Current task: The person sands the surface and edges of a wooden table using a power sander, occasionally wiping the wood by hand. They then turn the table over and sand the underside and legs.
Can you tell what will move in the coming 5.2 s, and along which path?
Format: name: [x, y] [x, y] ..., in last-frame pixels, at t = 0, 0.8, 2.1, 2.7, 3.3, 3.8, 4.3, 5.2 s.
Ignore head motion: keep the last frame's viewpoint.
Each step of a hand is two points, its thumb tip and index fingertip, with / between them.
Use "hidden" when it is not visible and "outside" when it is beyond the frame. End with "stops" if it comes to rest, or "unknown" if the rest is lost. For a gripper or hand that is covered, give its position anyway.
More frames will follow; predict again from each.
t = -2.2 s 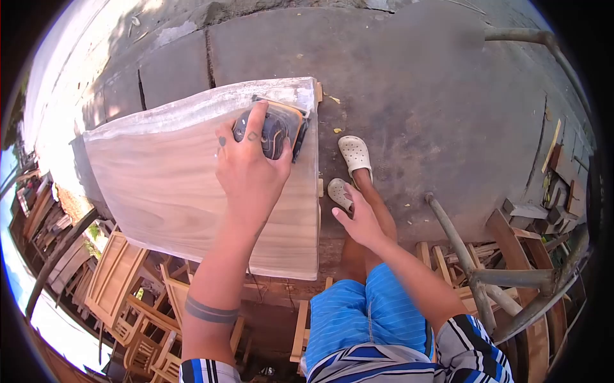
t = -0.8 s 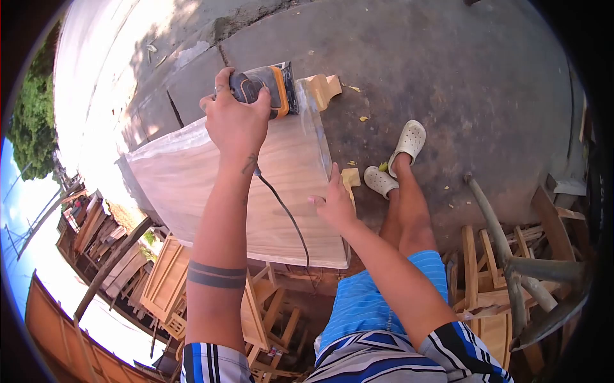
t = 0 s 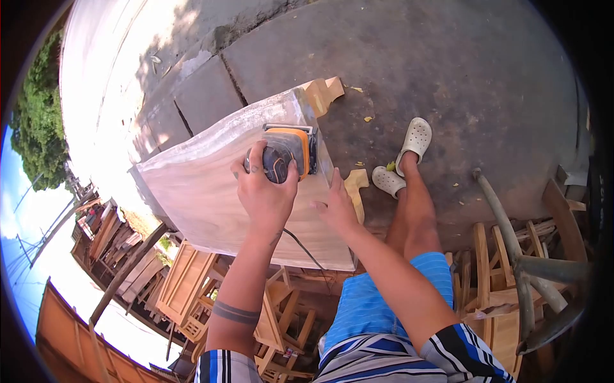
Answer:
orange and gray power sander: [286, 154] [267, 116] [253, 118] [308, 222] [298, 184] [307, 141] [332, 196] [297, 126]
left hand: [287, 157]/[257, 133] [266, 120]/[232, 101] [252, 120]/[219, 109] [317, 237]/[298, 219] [307, 196]/[283, 171] [308, 168]/[323, 138] [330, 216]/[356, 201] [296, 137]/[275, 104]
right hand: [313, 204]/[338, 170] [314, 202]/[339, 168] [314, 205]/[339, 169] [380, 218]/[388, 204] [337, 243]/[352, 219] [336, 244]/[352, 224] [344, 250]/[359, 234] [345, 245]/[357, 224]

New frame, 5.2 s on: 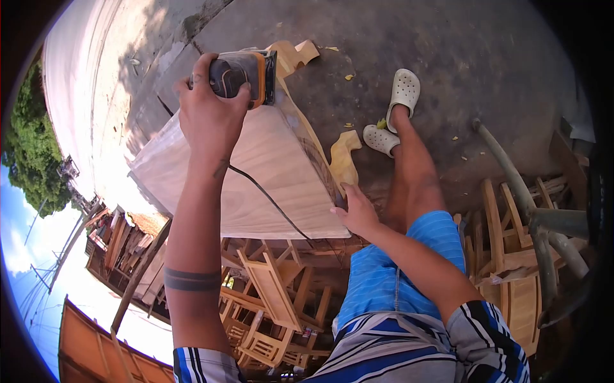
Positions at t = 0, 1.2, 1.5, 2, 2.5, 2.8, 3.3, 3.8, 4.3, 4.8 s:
orange and gray power sander: [242, 79] [241, 193] [247, 208] [236, 207] [213, 190] [175, 160] [200, 206] [268, 224] [289, 237] [279, 243]
left hand: [243, 90]/[214, 62] [249, 202]/[221, 194] [257, 216]/[228, 208] [245, 215]/[218, 209] [225, 193]/[198, 186] [176, 161]/[158, 160] [201, 208]/[193, 216] [278, 217]/[263, 230] [294, 230]/[283, 243] [284, 240]/[273, 251]
right hand: [332, 208]/[344, 183] [295, 161]/[291, 124] [301, 173]/[296, 137] [305, 173]/[300, 135] [236, 129]/[215, 101] [297, 193]/[271, 186] [220, 140]/[201, 137] [196, 144]/[181, 148] [286, 152]/[273, 166] [287, 147]/[271, 159]

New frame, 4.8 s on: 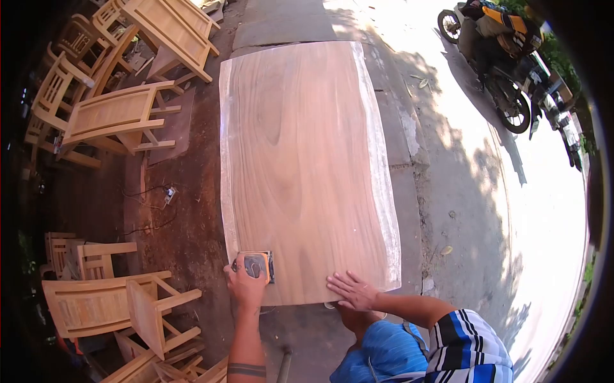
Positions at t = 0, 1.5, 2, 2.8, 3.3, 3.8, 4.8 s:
orange and gray power sander: [255, 267] [332, 286] [402, 216] [371, 88] [376, 174] [365, 298] [342, 320]
left hand: [259, 274]/[242, 254] [336, 298]/[331, 276] [401, 230]/[403, 205] [373, 85]/[364, 69] [390, 189]/[388, 166] [383, 303]/[383, 285] [347, 324]/[334, 325]
right hand: [341, 298]/[333, 280] [380, 293]/[386, 271] [411, 278]/[418, 257] [421, 250]/[421, 232] [404, 138]/[408, 126] [374, 227]/[378, 204] [242, 301]/[226, 293]

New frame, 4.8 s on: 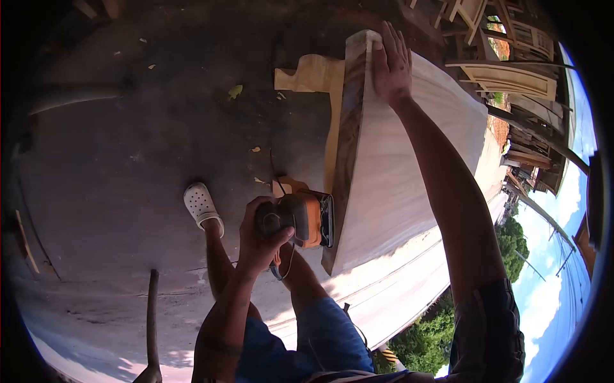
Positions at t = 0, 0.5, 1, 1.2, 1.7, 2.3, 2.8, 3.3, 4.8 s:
orange and gray power sander: [297, 219] [320, 148] [316, 87] [321, 124] [316, 95] [319, 118] [312, 119] [313, 102] [398, 1]
left hand: [291, 231]/[269, 199] [316, 161]/[292, 127] [308, 95]/[288, 66] [316, 135]/[293, 103] [312, 110]/[291, 74] [299, 145]/[288, 93] [298, 144]/[275, 93] [299, 120]/[277, 78] outside
right hand: [375, 45]/[384, 24] [383, 43]/[378, 36] [384, 46]/[382, 35] [384, 46]/[383, 34] [384, 46]/[383, 35] [387, 55]/[392, 49] [384, 56]/[391, 51] [387, 52]/[392, 47] [454, 84]/[461, 85]

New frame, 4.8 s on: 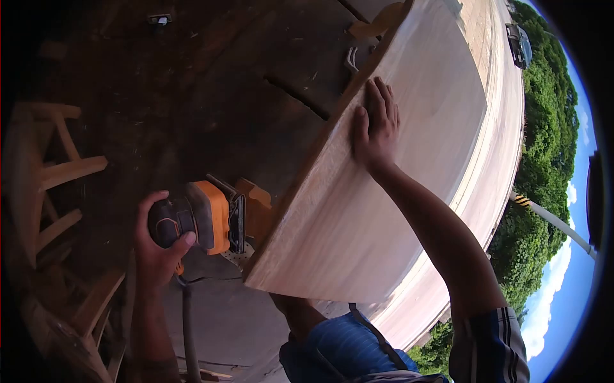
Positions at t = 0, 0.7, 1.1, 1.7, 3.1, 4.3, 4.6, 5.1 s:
orange and gray power sander: [197, 218] [302, 120] [292, 142] [291, 128] [209, 306] [320, 303] [268, 292] [273, 303]
left hand: [189, 238]/[166, 197] [294, 120]/[290, 81] [281, 141]/[278, 97] [282, 123]/[280, 91] [199, 319]/[181, 301] [322, 308]/[299, 302] [270, 299]/[246, 290] [277, 307]/[252, 299]
right hand: [361, 108]/[372, 81] [363, 109]/[373, 80] [363, 109]/[372, 79] [364, 109]/[373, 79] [336, 158]/[343, 121] [295, 267]/[281, 246] [293, 271]/[280, 249] [286, 285]/[273, 262]

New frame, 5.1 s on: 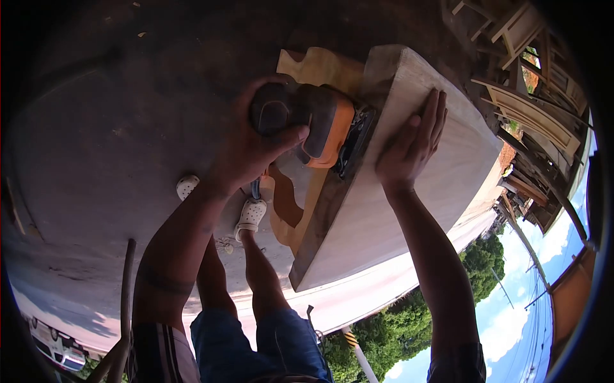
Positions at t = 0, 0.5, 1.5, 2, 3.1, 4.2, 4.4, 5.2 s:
orange and gray power sander: [312, 123] [304, 138] [298, 144] [299, 145] [326, 163] [323, 159] [324, 116] [275, 296]
left hand: [304, 134]/[283, 86] [297, 145]/[276, 95] [289, 146]/[270, 102] [289, 149]/[273, 102] [310, 182]/[302, 119] [303, 189]/[299, 122] [305, 149]/[298, 71] [271, 305]/[259, 286]

